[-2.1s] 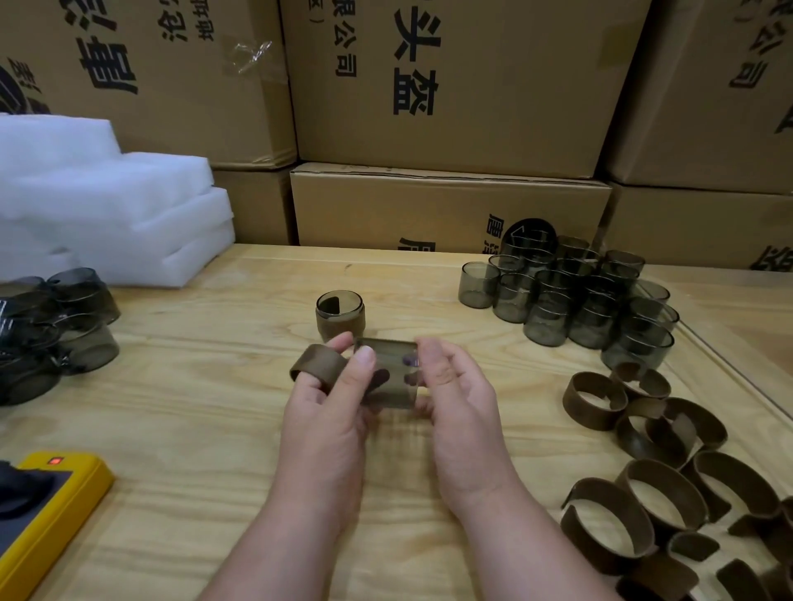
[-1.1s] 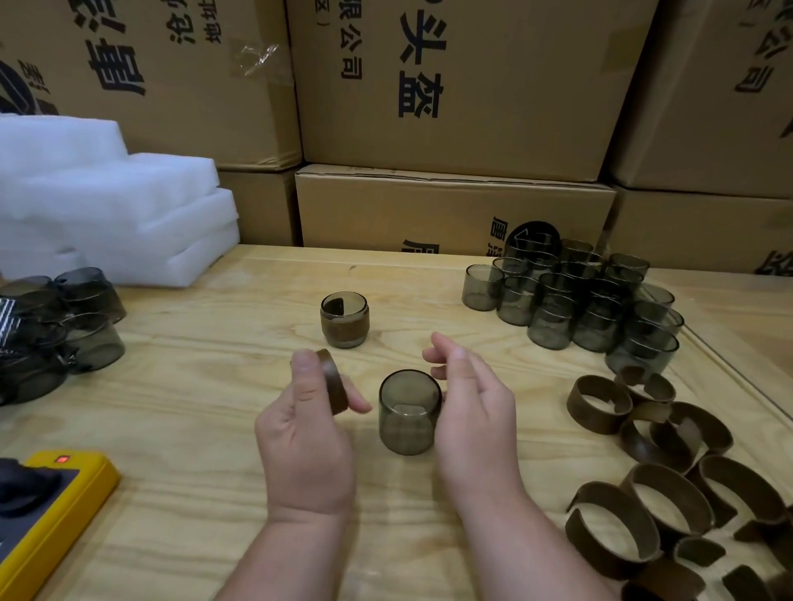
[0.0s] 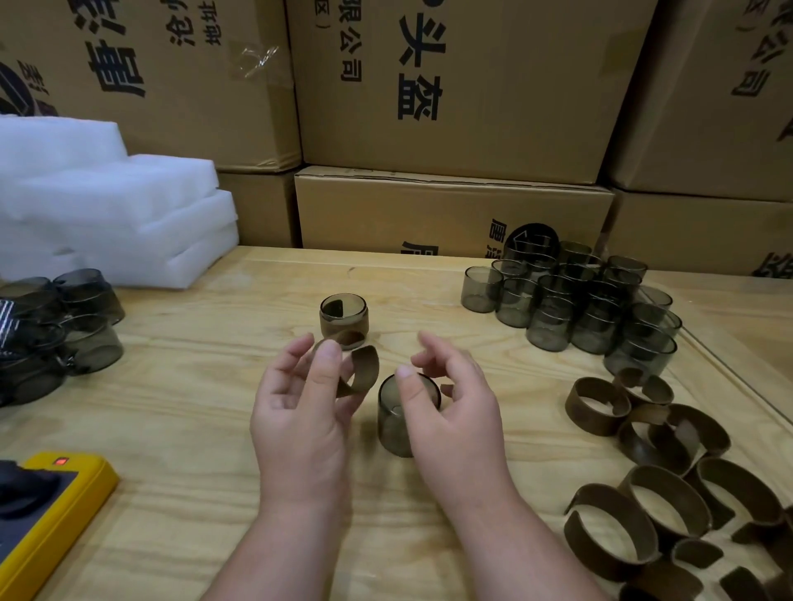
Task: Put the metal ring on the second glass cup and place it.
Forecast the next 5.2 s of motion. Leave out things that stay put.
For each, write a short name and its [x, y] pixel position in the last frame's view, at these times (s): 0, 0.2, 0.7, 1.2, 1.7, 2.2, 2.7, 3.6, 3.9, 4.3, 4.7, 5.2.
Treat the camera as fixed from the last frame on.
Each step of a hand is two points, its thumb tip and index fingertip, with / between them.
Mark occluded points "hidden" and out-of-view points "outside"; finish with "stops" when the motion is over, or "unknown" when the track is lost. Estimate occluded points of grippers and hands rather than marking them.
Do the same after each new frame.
smoky glass cup: [406, 414] [406, 414] [406, 414] [406, 414] [406, 414] [406, 414] [406, 414] [402, 390] [402, 396] [396, 380] [403, 358] [401, 359]
brown open metal ring: [349, 366] [370, 368] [395, 343] [396, 357] [390, 357] [386, 358] [392, 355] [406, 369] [406, 378] [398, 366] [406, 354] [406, 357]
left hand: [340, 342]/[315, 337] [343, 355]/[343, 335] [369, 357]/[375, 332] [400, 380]/[370, 347] [396, 377]/[362, 343] [403, 376]/[364, 345] [404, 379]/[373, 337] [401, 398]/[387, 343] [395, 390]/[384, 349] [394, 377]/[379, 330] [382, 372]/[385, 337] [369, 366]/[381, 354]
right hand: [400, 369]/[408, 332] [390, 376]/[384, 367] [421, 358]/[423, 347] [416, 367]/[427, 354] [412, 370]/[418, 357] [404, 375]/[413, 353] [404, 380]/[410, 332] [424, 387]/[426, 359] [424, 380]/[426, 363] [427, 365]/[421, 343] [434, 354]/[431, 353] [441, 348]/[433, 358]

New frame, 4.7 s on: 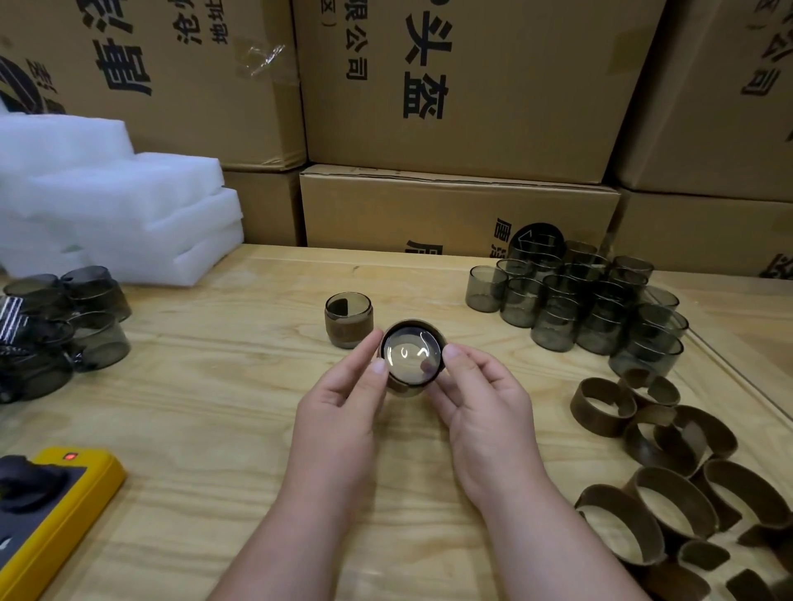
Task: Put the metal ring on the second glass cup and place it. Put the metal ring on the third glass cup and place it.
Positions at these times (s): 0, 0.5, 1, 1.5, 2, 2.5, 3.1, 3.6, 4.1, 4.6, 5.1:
smoky glass cup: [411, 357] [410, 358] [415, 359] [409, 364] [414, 367] [409, 369] [402, 380] [402, 376] [413, 330] [397, 319] [397, 319]
brown open metal ring: [411, 353] [411, 356] [415, 360] [410, 365] [412, 367] [409, 364] [402, 391] [402, 388] [414, 340] [396, 329] [396, 329]
smoky glass cup: [484, 289] [484, 289] [484, 289] [484, 289] [484, 289] [484, 289] [484, 289] [484, 289] [484, 289] [479, 285] [474, 306]
left hand: [388, 371]/[391, 336] [375, 364]/[386, 353] [377, 365]/[377, 344] [387, 373]/[384, 357] [388, 376]/[378, 350] [375, 373]/[374, 349] [375, 401]/[379, 344] [373, 395]/[380, 348] [367, 377]/[362, 346] [369, 377]/[363, 352] [368, 381]/[370, 355]
right hand: [439, 353]/[437, 352] [447, 347]/[439, 357] [453, 341]/[442, 352] [447, 345]/[425, 351] [450, 350]/[424, 350] [399, 388]/[422, 341] [387, 401]/[419, 345] [388, 403]/[406, 355] [396, 337]/[438, 310] [442, 293]/[454, 278] [452, 315]/[468, 289]

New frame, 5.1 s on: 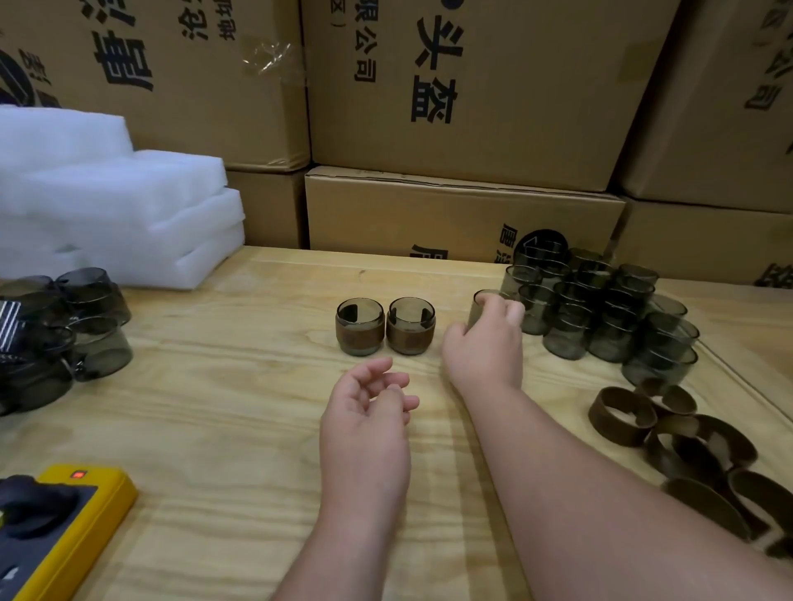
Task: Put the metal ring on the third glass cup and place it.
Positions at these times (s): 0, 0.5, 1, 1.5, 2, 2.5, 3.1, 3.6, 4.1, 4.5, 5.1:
smoky glass cup: [488, 313] [494, 422] [464, 411] [480, 400] [462, 392] [478, 406] [475, 401] [456, 392] [473, 401] [489, 423] [467, 393]
left hand: [388, 391]/[392, 364] [514, 467]/[434, 351] [481, 436]/[445, 386] [496, 446]/[471, 362] [475, 433]/[457, 358] [488, 458]/[473, 372] [467, 448]/[465, 370] [480, 432]/[443, 359] [462, 444]/[460, 373] [476, 468]/[483, 387] [496, 435]/[434, 367]
right hand: [465, 321]/[480, 296] [521, 421]/[509, 375] [550, 394]/[515, 353] [516, 383]/[501, 343] [468, 403]/[459, 356] [499, 379]/[485, 378] [432, 414]/[465, 371] [472, 395]/[452, 359] [428, 418]/[464, 372] [485, 372]/[490, 392] [479, 401]/[456, 371]

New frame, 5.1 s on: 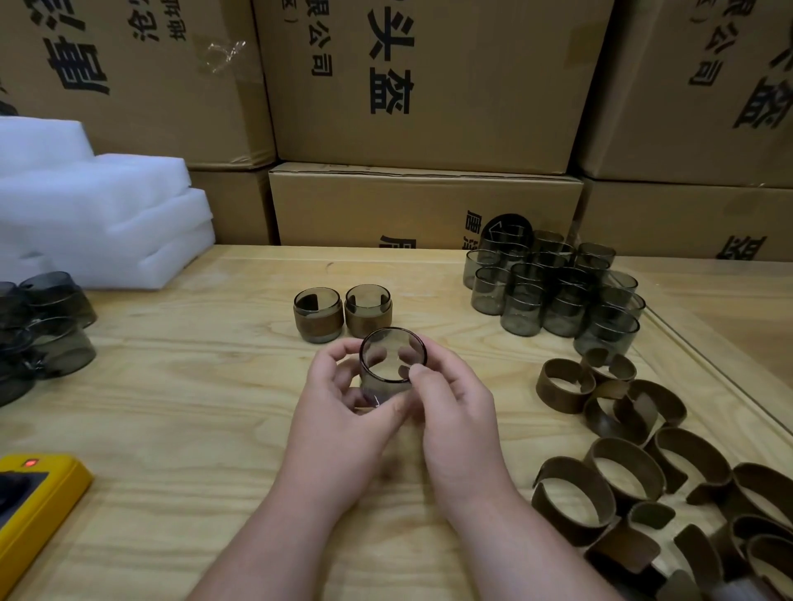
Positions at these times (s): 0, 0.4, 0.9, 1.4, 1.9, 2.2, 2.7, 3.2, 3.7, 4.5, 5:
smoky glass cup: [392, 364] [373, 376] [425, 396] [424, 416] [394, 385] [373, 395] [394, 363] [393, 372] [397, 392] [394, 392] [391, 388]
brown open metal ring: [566, 385] [566, 385] [566, 385] [566, 385] [566, 385] [566, 385] [566, 385] [566, 385] [566, 385] [477, 374] [449, 372]
left hand: [425, 404]/[374, 345] [361, 363]/[361, 344] [440, 421]/[422, 345] [424, 388]/[440, 381] [378, 369]/[392, 337] [347, 361]/[369, 349] [341, 351]/[374, 339] [396, 376]/[355, 321] [420, 407]/[379, 322] [394, 388]/[380, 337] [402, 393]/[384, 339]
right hand: [415, 374]/[390, 347] [425, 361]/[403, 342] [469, 349]/[445, 306] [473, 348]/[426, 326] [439, 352]/[404, 354] [374, 373]/[372, 357] [386, 372]/[416, 344] [440, 359]/[426, 333] [456, 368]/[495, 333] [449, 371]/[465, 356] [427, 373]/[436, 378]

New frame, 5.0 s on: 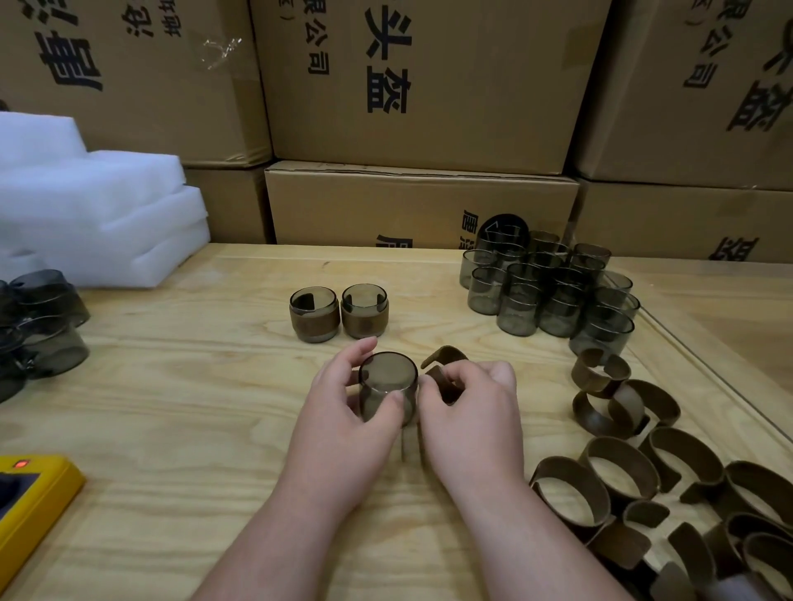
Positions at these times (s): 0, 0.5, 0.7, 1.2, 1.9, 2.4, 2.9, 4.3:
smoky glass cup: [388, 388] [385, 388] [385, 390] [382, 390] [382, 390] [382, 390] [382, 390] [394, 349]
brown open metal ring: [446, 372] [443, 360] [437, 354] [387, 352] [383, 361] [382, 362] [382, 363] [394, 342]
left hand: [399, 393]/[380, 339] [395, 399]/[381, 344] [409, 400]/[382, 345] [389, 376]/[368, 324] [374, 376]/[367, 348] [367, 385]/[370, 350] [363, 382]/[375, 350] [370, 365]/[360, 332]
right hand: [424, 373]/[433, 378] [428, 356]/[433, 375] [419, 357]/[429, 376] [375, 383]/[385, 351] [381, 385]/[392, 344] [387, 388]/[388, 349] [395, 388]/[397, 350] [415, 353]/[407, 328]

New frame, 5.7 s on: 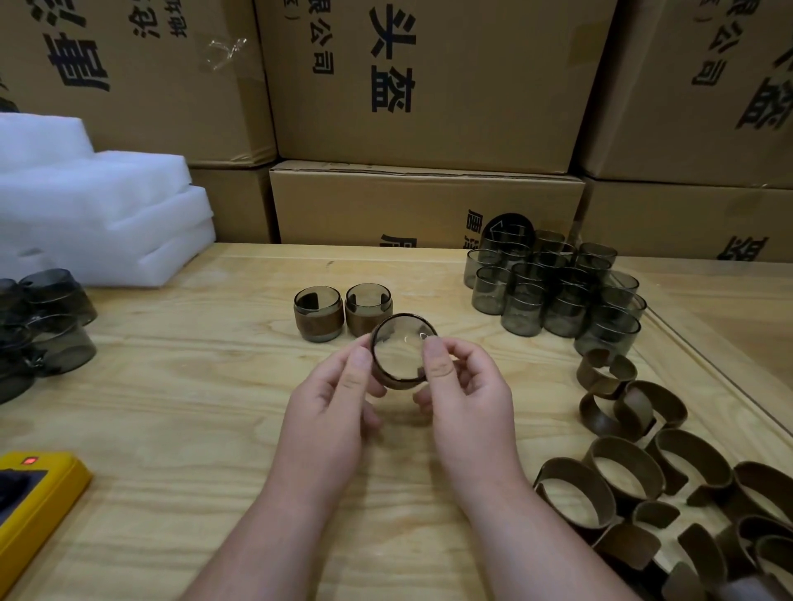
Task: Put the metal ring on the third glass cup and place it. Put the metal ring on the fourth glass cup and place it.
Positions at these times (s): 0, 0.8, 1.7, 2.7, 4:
smoky glass cup: [403, 351] [388, 353] [396, 376] [399, 330] [399, 330]
brown open metal ring: [403, 358] [390, 363] [398, 394] [399, 340] [399, 340]
left hand: [367, 342]/[384, 340] [363, 358]/[390, 356] [376, 399]/[392, 348] [379, 391]/[390, 360] [538, 332]/[577, 293]
right hand: [429, 341]/[425, 344] [369, 383]/[378, 344] [381, 399]/[403, 380] [406, 388]/[431, 338] unknown

